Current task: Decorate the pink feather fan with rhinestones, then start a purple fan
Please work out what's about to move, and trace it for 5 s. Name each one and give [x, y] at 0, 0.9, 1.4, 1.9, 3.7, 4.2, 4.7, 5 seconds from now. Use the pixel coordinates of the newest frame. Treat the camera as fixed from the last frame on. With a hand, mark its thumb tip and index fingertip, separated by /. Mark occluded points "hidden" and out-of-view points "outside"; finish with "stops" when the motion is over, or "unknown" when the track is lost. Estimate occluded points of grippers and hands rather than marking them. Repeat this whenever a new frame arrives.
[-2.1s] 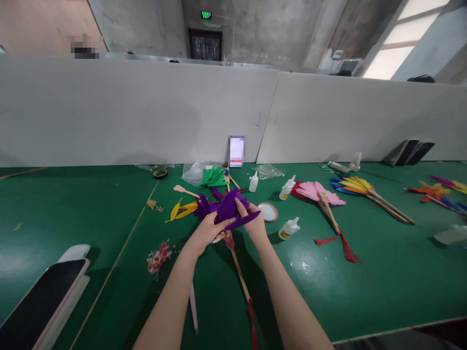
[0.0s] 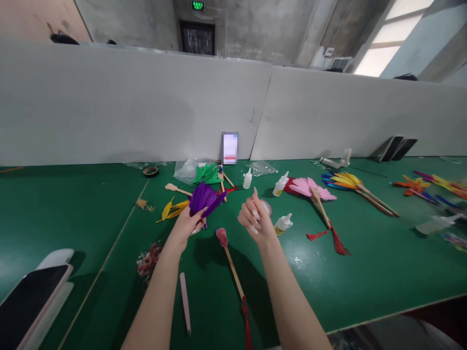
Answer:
bunch of purple feathers: [204, 199] [210, 200] [215, 200] [197, 196] hidden [232, 201] [231, 200] [234, 199]
left hand: [210, 208]/[205, 207] [216, 208]/[214, 208] [222, 215]/[220, 201] [213, 205]/[215, 200] unknown
right hand: [252, 193]/[257, 217] [252, 191]/[246, 196] [219, 206]/[220, 205] [228, 200]/[223, 205] [226, 203]/[233, 190] [228, 200]/[220, 209] [230, 198]/[221, 209] [235, 196]/[222, 201]

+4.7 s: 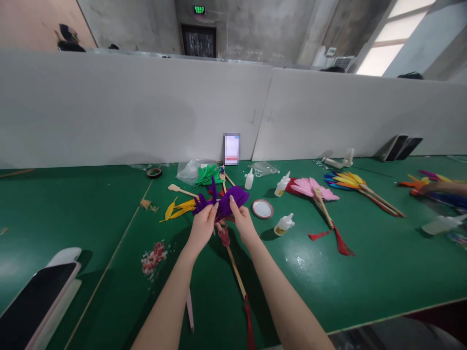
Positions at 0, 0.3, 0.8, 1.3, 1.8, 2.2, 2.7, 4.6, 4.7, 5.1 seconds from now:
bunch of purple feathers: [233, 200] [236, 199] [238, 199] [233, 200] [231, 200] [227, 200] [218, 201] hidden [196, 193] [217, 197]
left hand: [219, 205]/[219, 217] [200, 201]/[204, 209] [195, 198]/[199, 202] [217, 206]/[221, 210] [219, 205]/[223, 209] [213, 203]/[217, 208] [208, 203]/[210, 206] unknown
right hand: [232, 198]/[223, 208] [237, 196]/[224, 201] [243, 193]/[229, 199] [233, 199]/[229, 200] [230, 199]/[227, 200] [226, 203]/[224, 201] [221, 207]/[219, 205] [260, 191]/[255, 203] [266, 192]/[259, 204] [266, 196]/[263, 198]

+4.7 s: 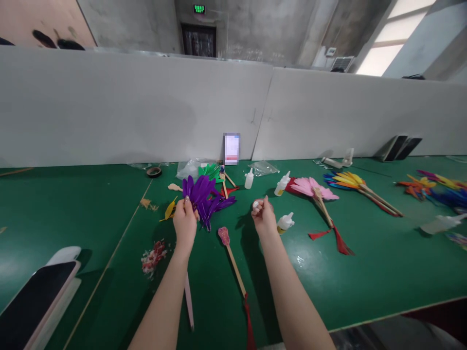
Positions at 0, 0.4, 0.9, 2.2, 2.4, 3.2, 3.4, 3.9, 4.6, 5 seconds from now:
bunch of purple feathers: [196, 192] [218, 196] [243, 196] stops
single purple feather: hidden hidden hidden [235, 203] [238, 204] [242, 204] [252, 194] [291, 186] [305, 186] [307, 184]
left hand: [193, 199]/[198, 204] [217, 209]/[215, 194] [213, 212]/[210, 203] [221, 207]/[220, 212] [220, 206]/[220, 210] [220, 203]/[222, 207] [216, 198]/[226, 205] [256, 222]/[257, 229] [251, 216]/[255, 230] [254, 231]/[276, 218]
right hand: [266, 191]/[260, 203] [266, 195]/[263, 197] [263, 191]/[256, 195] [231, 199]/[221, 202] [230, 201]/[222, 201] [236, 199]/[225, 197] [244, 187]/[231, 190] [269, 183]/[255, 180] [283, 179]/[266, 185] [286, 176]/[270, 179]

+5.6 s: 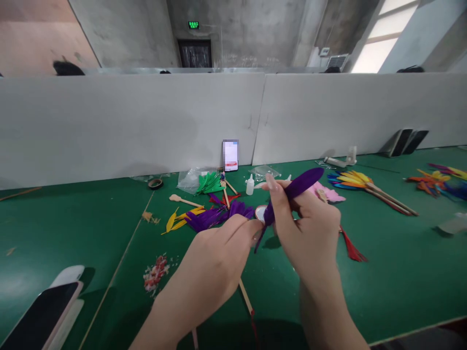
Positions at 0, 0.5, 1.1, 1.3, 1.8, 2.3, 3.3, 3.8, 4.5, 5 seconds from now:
single purple feather: [289, 194] [290, 194] [294, 198] [292, 198] [287, 205] [283, 218] [290, 201] [296, 197] [302, 199] [298, 215]
left hand: [246, 242]/[265, 231] [246, 242]/[261, 236] [259, 250]/[253, 249] [267, 251]/[263, 252] [269, 257]/[265, 272] [278, 261]/[269, 286] [263, 246]/[266, 258] [254, 237]/[256, 252] [269, 242]/[267, 264] [252, 235]/[256, 258]
right hand: [272, 188]/[263, 189] [271, 190]/[261, 191] [277, 188]/[259, 196] [274, 188]/[258, 200] [272, 192]/[258, 209] [278, 192]/[264, 223] [282, 223]/[268, 221] [276, 202]/[266, 224] [279, 202]/[261, 200] [301, 204]/[273, 209]

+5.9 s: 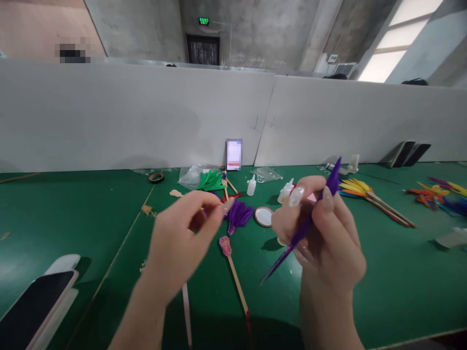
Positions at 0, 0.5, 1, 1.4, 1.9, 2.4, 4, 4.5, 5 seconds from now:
single purple feather: [312, 217] [310, 208] [304, 211] [291, 213] [262, 236] [176, 344] hidden [220, 268] [217, 274]
wooden fan handle with pink head and red tassel: [236, 278] [236, 278] [236, 278] [236, 278] [236, 278] [234, 280] [250, 304] [250, 305] [251, 309]
left hand: [223, 210]/[220, 219] [175, 229]/[165, 244] [157, 253]/[150, 259] [240, 254]/[242, 278] [235, 260]/[227, 283] [214, 328]/[215, 327] unknown
right hand: [321, 195]/[302, 200] [307, 181]/[297, 184] [285, 188]/[275, 191] [277, 198]/[265, 195] [248, 233]/[236, 205] [220, 339]/[230, 289] [250, 311]/[252, 286] [251, 309]/[250, 277] [253, 307]/[245, 277]

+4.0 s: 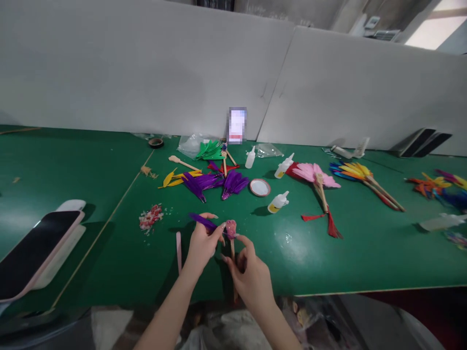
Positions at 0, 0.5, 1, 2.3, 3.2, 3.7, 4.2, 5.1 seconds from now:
right hand: [231, 256]/[236, 239] [232, 255]/[235, 232] [234, 254]/[230, 231] [231, 253]/[236, 228] [232, 253]/[229, 231] [230, 254]/[237, 228] [233, 256]/[244, 230] [235, 256]/[242, 230]

